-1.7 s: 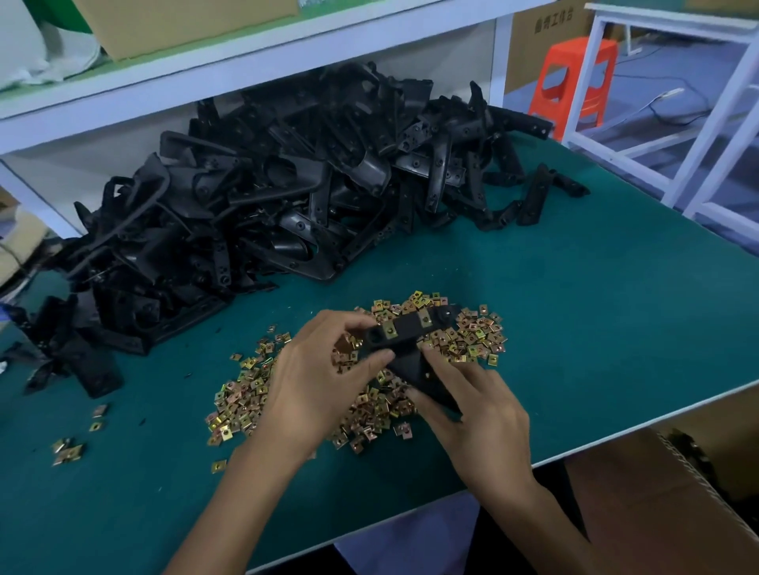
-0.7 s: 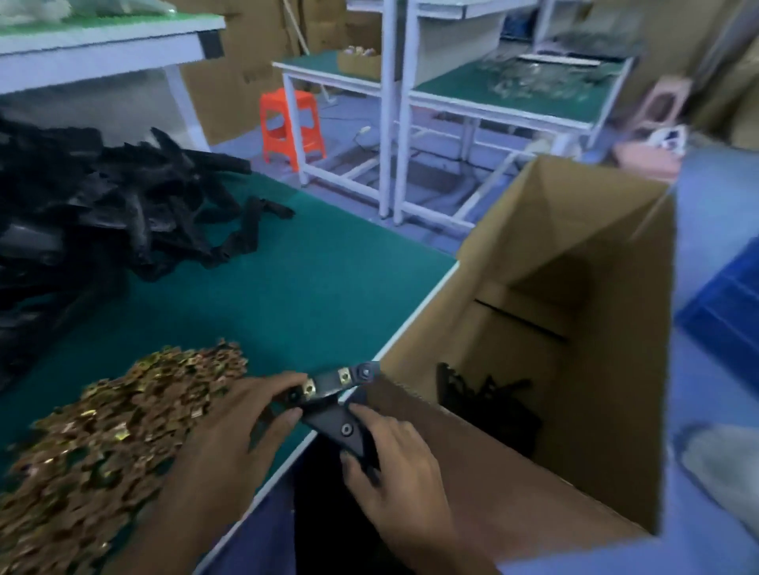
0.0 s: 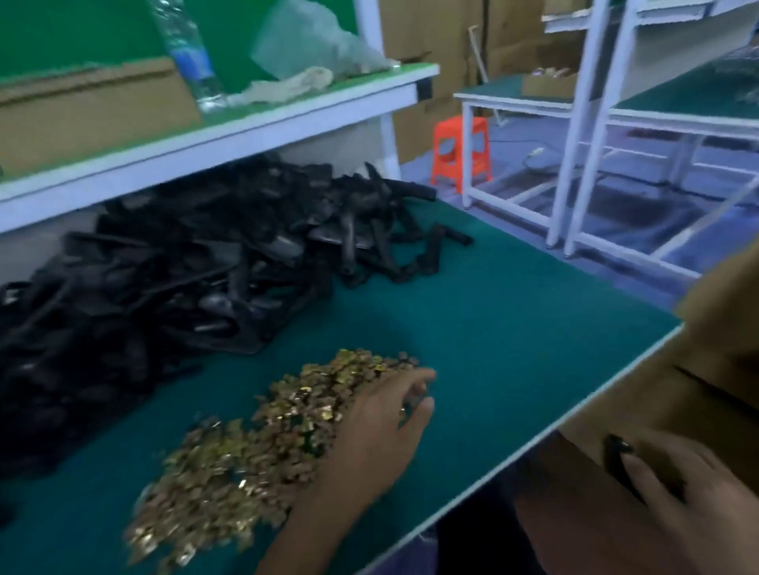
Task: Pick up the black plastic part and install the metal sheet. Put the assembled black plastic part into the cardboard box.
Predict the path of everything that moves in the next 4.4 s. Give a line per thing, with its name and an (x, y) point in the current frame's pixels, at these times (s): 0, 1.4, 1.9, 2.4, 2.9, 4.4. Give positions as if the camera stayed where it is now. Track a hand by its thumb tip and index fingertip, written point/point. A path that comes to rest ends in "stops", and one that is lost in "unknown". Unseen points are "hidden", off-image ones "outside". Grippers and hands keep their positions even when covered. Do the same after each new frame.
black plastic bracket: hidden hidden (300, 500) (326, 463) (305, 451) (304, 454)
small brass metal clip: hidden hidden hidden hidden (263, 410) (257, 437)
right hand: (622, 462)/(625, 443) (305, 485)/(341, 384) (319, 539)/(330, 484) (333, 493)/(346, 451) (318, 486)/(328, 443) (327, 498)/(335, 447)

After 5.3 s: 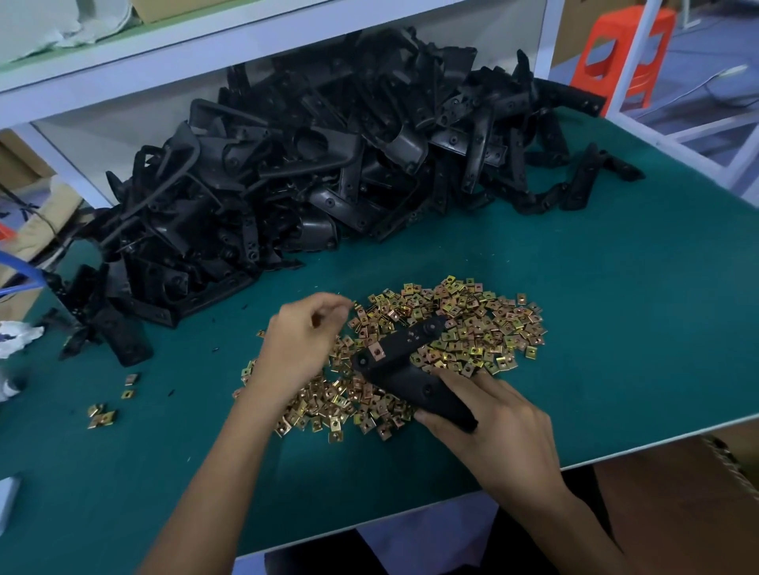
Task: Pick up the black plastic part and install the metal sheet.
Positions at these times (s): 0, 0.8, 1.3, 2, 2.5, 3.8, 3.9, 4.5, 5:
small brass metal clip: hidden (352, 289) (377, 306) (386, 295) (400, 322) hidden hidden (392, 316) (394, 327)
left hand: (349, 304)/(358, 302) (359, 300)/(367, 276) (386, 322)/(388, 285) (394, 304)/(406, 280) (399, 322)/(414, 312) (421, 347)/(416, 316) (420, 345)/(415, 317) (382, 324)/(402, 319) (385, 321)/(403, 314)

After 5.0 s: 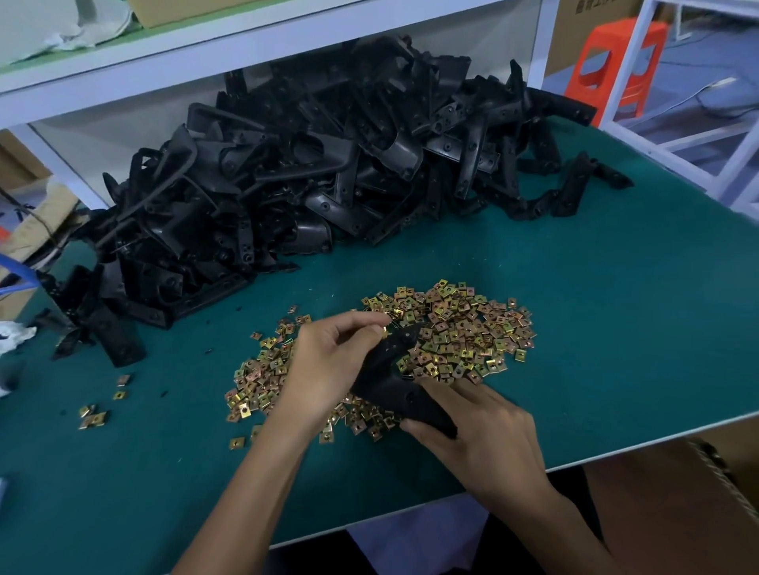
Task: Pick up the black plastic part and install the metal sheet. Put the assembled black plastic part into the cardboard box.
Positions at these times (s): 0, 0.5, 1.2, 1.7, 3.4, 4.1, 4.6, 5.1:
left hand: (376, 323)/(394, 317) (382, 330)/(399, 329) (409, 354)/(393, 323) (411, 357)/(400, 333) (409, 322)/(419, 324) unknown
right hand: (409, 419)/(419, 382) (406, 420)/(417, 384) (408, 415)/(420, 377) (412, 416)/(425, 377) (649, 398)/(626, 391) unknown

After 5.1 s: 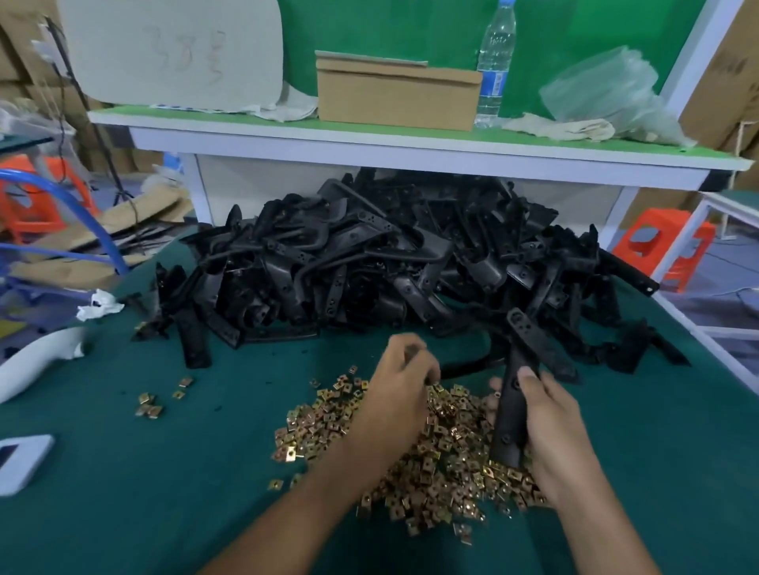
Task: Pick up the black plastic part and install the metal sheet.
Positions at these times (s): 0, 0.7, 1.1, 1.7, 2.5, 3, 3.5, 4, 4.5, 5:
black plastic bracket: (518, 373) (474, 455) (456, 442) (460, 434) (458, 435) (459, 433) (455, 435) stops
small brass metal clip: hidden hidden hidden hidden hidden hidden hidden (447, 411) (433, 416) (433, 425)
left hand: (412, 385)/(431, 375) (339, 373)/(342, 376) (342, 380)/(344, 386) (347, 373)/(355, 384) (354, 382)/(342, 385) (356, 379)/(352, 386) (426, 391)/(439, 385) (440, 403)/(452, 400) (438, 429)/(444, 404) (440, 439)/(447, 404)
right hand: (520, 369)/(501, 370) (449, 488)/(463, 473) (467, 459)/(463, 453) (446, 472)/(474, 443) (444, 468)/(472, 441) (445, 473)/(470, 440) (446, 465)/(471, 436) (440, 472)/(462, 434) (437, 473)/(461, 436) (438, 480)/(460, 438)

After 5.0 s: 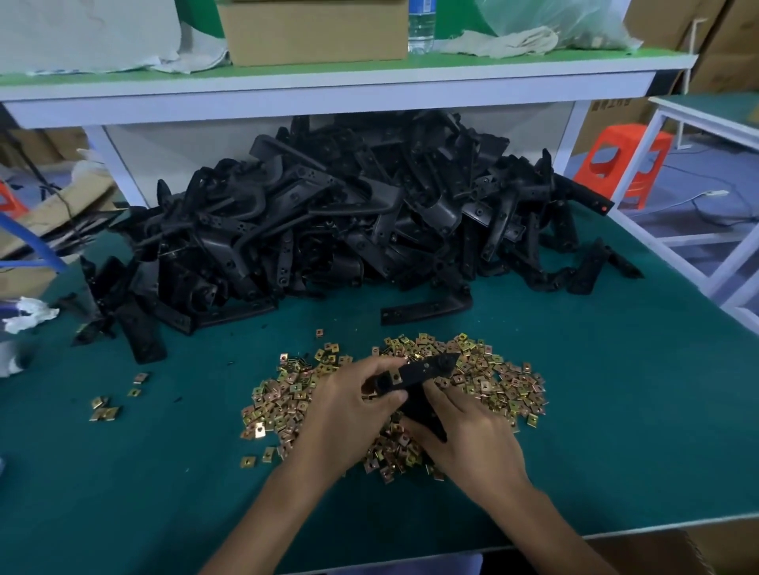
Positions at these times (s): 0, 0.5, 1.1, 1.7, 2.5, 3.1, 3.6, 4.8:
black plastic bracket: (416, 387) (414, 384) (415, 386) (409, 388) (411, 390) (419, 388) (423, 381) outside
small brass metal clip: (319, 333) (319, 333) (360, 335) (417, 338) (425, 357) (420, 370) (437, 361) hidden
left hand: (403, 389)/(405, 355) (350, 350)/(357, 344) (322, 330)/(318, 329) (415, 335)/(424, 331) (412, 349)/(427, 353) (430, 381)/(433, 354) (408, 388)/(404, 363) (649, 547)/(665, 527)
right hand: (409, 427)/(426, 384) (409, 424)/(426, 389) (411, 420)/(432, 388) (406, 418)/(424, 385) (405, 423)/(422, 380) (403, 421)/(422, 388) (411, 412)/(434, 377) outside

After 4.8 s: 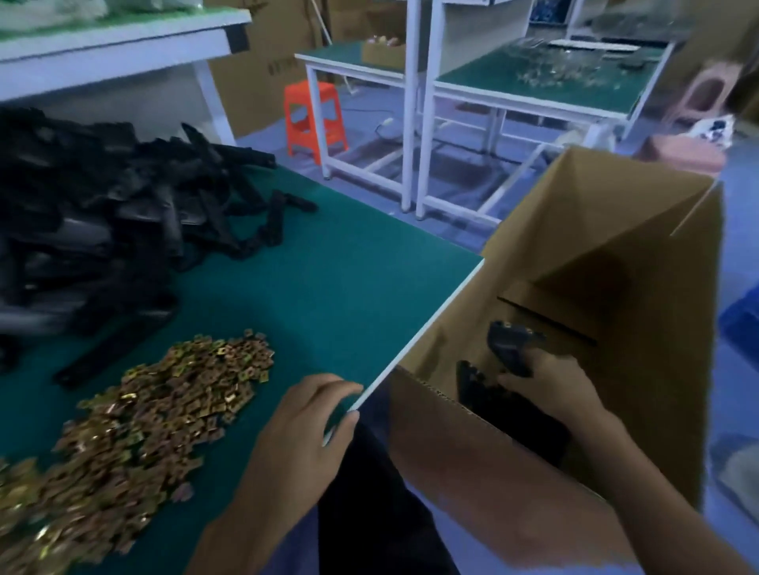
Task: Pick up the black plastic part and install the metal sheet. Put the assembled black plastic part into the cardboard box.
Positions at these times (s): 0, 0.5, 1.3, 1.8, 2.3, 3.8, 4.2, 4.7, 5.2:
black plastic bracket: (128, 336) (128, 336) (240, 334) (193, 413) (177, 434) (166, 441) (174, 427) (170, 436) (171, 427)
small brass metal clip: hidden hidden hidden hidden hidden (65, 456) (69, 444) (71, 435) (77, 422)
left hand: (352, 411)/(357, 390) (89, 366)/(62, 348) (124, 446)/(136, 440) (62, 419)/(74, 418) outside/(14, 419) (55, 459)/(69, 448) (101, 451)/(65, 420) (62, 451)/(64, 426) (103, 457)/(67, 414)
right hand: (501, 376)/(515, 364) (354, 379)/(349, 367) (137, 390)/(174, 388) (145, 467)/(161, 416) (134, 477)/(152, 426) (146, 479)/(153, 431) (144, 474)/(157, 420) (142, 479)/(154, 425) (139, 472)/(153, 418)

